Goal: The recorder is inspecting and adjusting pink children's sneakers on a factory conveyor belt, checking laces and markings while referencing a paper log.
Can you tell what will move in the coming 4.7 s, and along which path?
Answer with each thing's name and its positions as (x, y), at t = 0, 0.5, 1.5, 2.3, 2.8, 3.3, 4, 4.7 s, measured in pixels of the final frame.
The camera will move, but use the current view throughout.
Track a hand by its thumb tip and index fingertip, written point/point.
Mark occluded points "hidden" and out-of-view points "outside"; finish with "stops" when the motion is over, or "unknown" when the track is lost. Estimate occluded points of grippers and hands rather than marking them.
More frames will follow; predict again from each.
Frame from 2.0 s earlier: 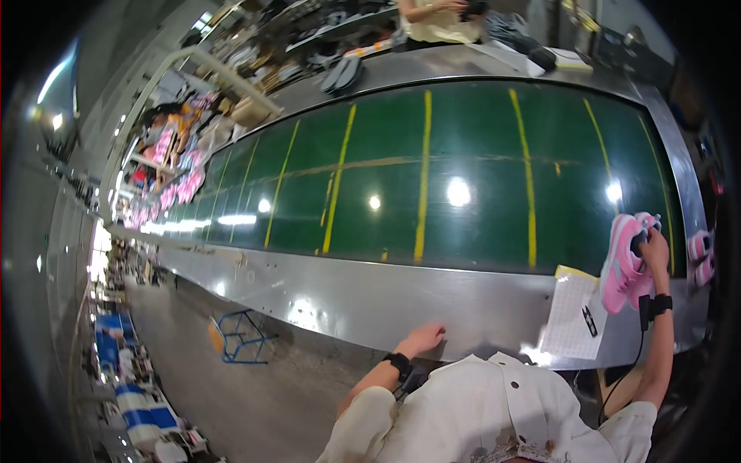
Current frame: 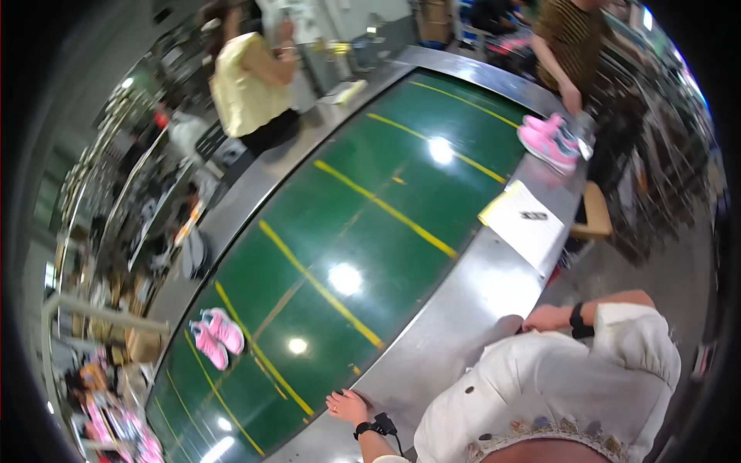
pink sneaker with strap: (548, 148) (548, 148) (523, 156) (473, 282) (479, 259) (490, 225) (475, 215) (480, 204)
pink sneaker with strap: (549, 128) (549, 128) (542, 131) (518, 226) stops
black thread snips: (534, 215) (534, 215) (534, 215) (530, 207) (532, 195) (545, 163) (537, 174) (539, 184)
left hand: (346, 389)/(333, 391) (415, 334)/(399, 325) (504, 259)/(486, 252) (488, 296)/(472, 291) (486, 286)/(477, 275) (499, 250)/(491, 237) (506, 235)/(464, 235) (512, 232)/(483, 232)
right hand: (530, 329)/(523, 330) (553, 240)/(549, 235) (550, 172)/(552, 163) (533, 215)/(530, 203) (527, 201)/(533, 199) (543, 170)/(530, 175) (537, 176)/(511, 180) (549, 218)/(502, 185)

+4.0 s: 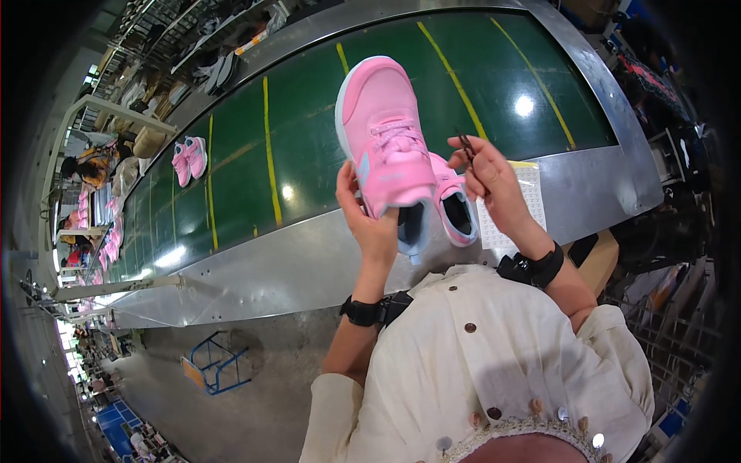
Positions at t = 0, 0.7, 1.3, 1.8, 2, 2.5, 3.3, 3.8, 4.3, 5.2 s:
pink sneaker with strap: (386, 150) (384, 142) (385, 153) (401, 145) (390, 143) (427, 178) (382, 176) (391, 178) (377, 211) (413, 171)
pink sneaker with strap: (452, 200) (452, 200) (452, 200) (452, 200) (452, 200) (452, 200) (452, 200) (452, 200) (462, 193) (465, 146)
black thread snips: (468, 150) (454, 161) (471, 163) (478, 144) (473, 175) (469, 166) (463, 154) (465, 158) (492, 185) (512, 173)
left hand: (399, 192)/(353, 162) (409, 194)/(349, 168) (409, 201)/(343, 170) (414, 196)/(351, 170) (411, 187)/(349, 161) (389, 173)/(405, 157) (367, 189)/(352, 167) (381, 193)/(354, 170) (368, 227)/(377, 227) (477, 185)/(433, 149)
right hand: (474, 156)/(451, 141) (442, 211)/(432, 138) (458, 173)/(461, 151) (477, 156)/(467, 129) (458, 212)/(445, 142) (473, 145)/(457, 130) (467, 160)/(467, 141) (463, 164)/(465, 148) (478, 202)/(490, 186) (501, 185)/(499, 171)

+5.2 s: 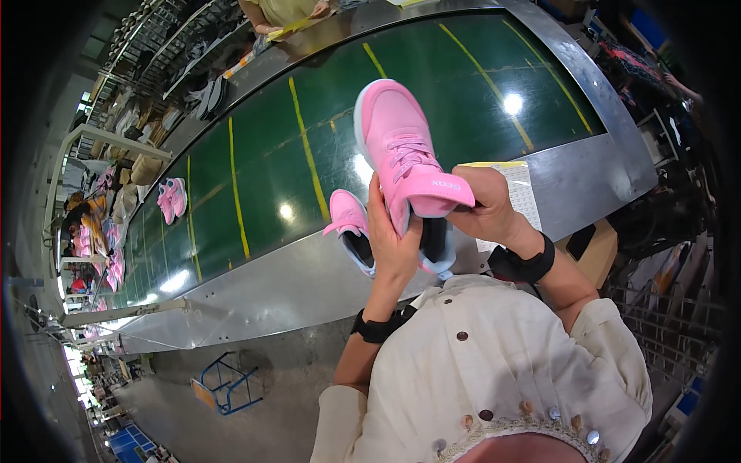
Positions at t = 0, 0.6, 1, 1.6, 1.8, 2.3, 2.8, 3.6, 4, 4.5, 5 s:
pink sneaker with strap: (405, 168) (397, 173) (399, 175) (416, 149) (442, 168) (426, 178) (406, 175) (426, 180) (440, 195) (444, 193) (436, 192)
black thread snips: (469, 186) (477, 171) (454, 199) (476, 173) (479, 167) (486, 155) (492, 144) (469, 125) (451, 139) (454, 93) (480, 119)
left hand: (422, 207)/(375, 174) (377, 233)/(376, 205) (378, 217)/(394, 189) (441, 205)/(378, 161) (424, 190)/(381, 153) (402, 186)/(389, 167) (391, 191)/(387, 168) (406, 195)/(440, 178) (415, 188)/(447, 177) (428, 191)/(465, 184) (416, 187)/(433, 177)
right hand: (445, 207)/(435, 193) (487, 175)/(470, 165) (445, 217)/(451, 188) (482, 144)/(466, 161) (487, 144)/(487, 164) (495, 134)/(492, 122) (497, 152)/(493, 144) (469, 135)/(466, 121) (442, 155)/(448, 107) (443, 112)/(444, 86) (472, 135)/(462, 115)

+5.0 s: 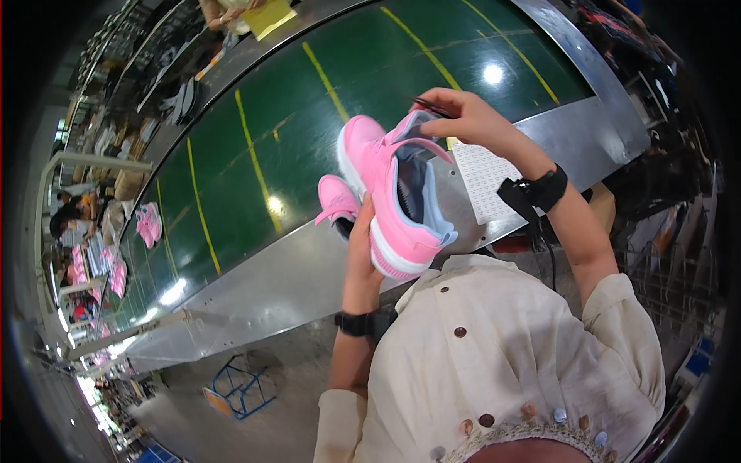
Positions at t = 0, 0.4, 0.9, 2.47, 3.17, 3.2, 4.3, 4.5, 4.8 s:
pink sneaker with strap: (338, 205) (338, 205) (328, 212) (313, 59) stops
pink sneaker with strap: (394, 194) (418, 197) (385, 202) (348, 42) stops
black thread snips: (433, 108) (426, 179) hidden (489, 171) (482, 188) (482, 188) (472, 198) (469, 197) (476, 198)
left hand: (367, 196)/(387, 181) (396, 201)/(404, 197) (381, 241)/(399, 224) (403, 193)/(405, 172) (406, 283)/(408, 273) (405, 287)/(408, 277) (376, 270)/(356, 235) (374, 271)/(357, 235) (377, 270)/(364, 237)
right hand: (423, 130)/(411, 105) (420, 190)/(414, 174) (411, 191)/(406, 201) (482, 171)/(481, 183) (481, 189)/(480, 187) (481, 190)/(480, 187) (473, 209)/(470, 203) (471, 208)/(470, 202) (479, 207)/(477, 204)

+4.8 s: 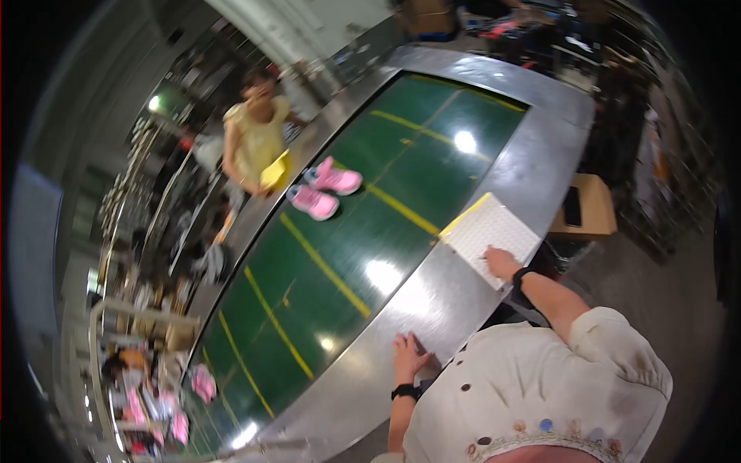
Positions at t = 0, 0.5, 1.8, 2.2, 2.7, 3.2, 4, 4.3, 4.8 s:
black thread snips: (486, 256) (494, 249) hidden hidden hidden hidden (484, 229) (469, 241) (471, 240)
white label sheet with yellow edge: (491, 238) (491, 238) (491, 238) (494, 227) (503, 227) (483, 199) (428, 277) (408, 300) (402, 311)
left hand: (430, 354)/(409, 332) (434, 347)/(415, 329) (437, 333)/(425, 321) (438, 334)/(422, 319) (439, 334)/(425, 317) (432, 341)/(417, 323) (405, 309)/(398, 304) (368, 298)/(374, 295) (376, 294)/(388, 306)
right hand: (492, 262)/(490, 260) (494, 249)/(497, 247) (514, 216)/(517, 206) (521, 215)/(529, 203) (532, 200)/(536, 198) (526, 184)/(527, 181) (472, 235)/(472, 232) (458, 254)/(458, 249) (457, 235)/(459, 240)

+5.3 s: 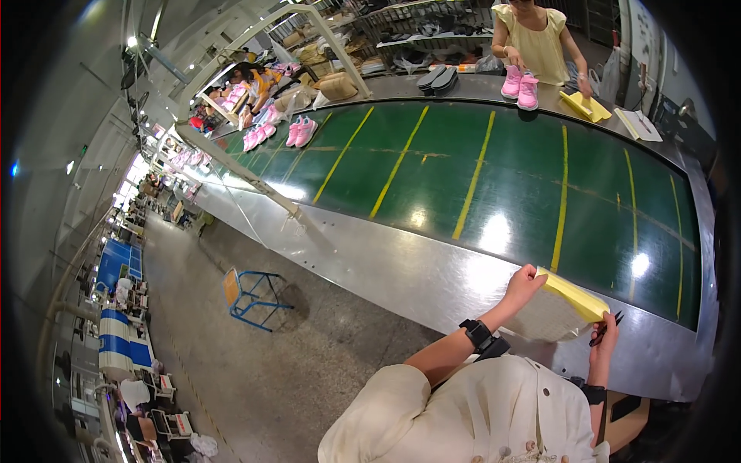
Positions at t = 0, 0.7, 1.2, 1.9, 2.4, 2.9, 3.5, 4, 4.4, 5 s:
black thread snips: (607, 328) (620, 311) (637, 278) (627, 281) (628, 291) (632, 308) (630, 308) (649, 295) (664, 284) (655, 270)
white label sheet with yellow edge: (556, 307) (565, 298) (597, 287) (597, 295) (589, 310) (598, 322) (605, 327) (614, 323) (629, 311) (615, 291)
left hand: (543, 275)/(538, 278) (548, 269)/(550, 262) (587, 267)/(584, 254) (585, 266)/(580, 261) (586, 277)/(581, 273) (597, 290)/(593, 284) (607, 298)/(605, 292) (607, 289)/(603, 288) (643, 262)/(640, 258) (616, 227)/(607, 241)
right hand: (607, 310)/(606, 315) (606, 308)/(610, 298) (631, 276)/(631, 280) (618, 278)/(617, 278) (619, 286)/(619, 289) (625, 307)/(627, 303) (622, 307)/(623, 300) (636, 296)/(635, 293) (656, 282)/(655, 280) (645, 273)/(647, 261)

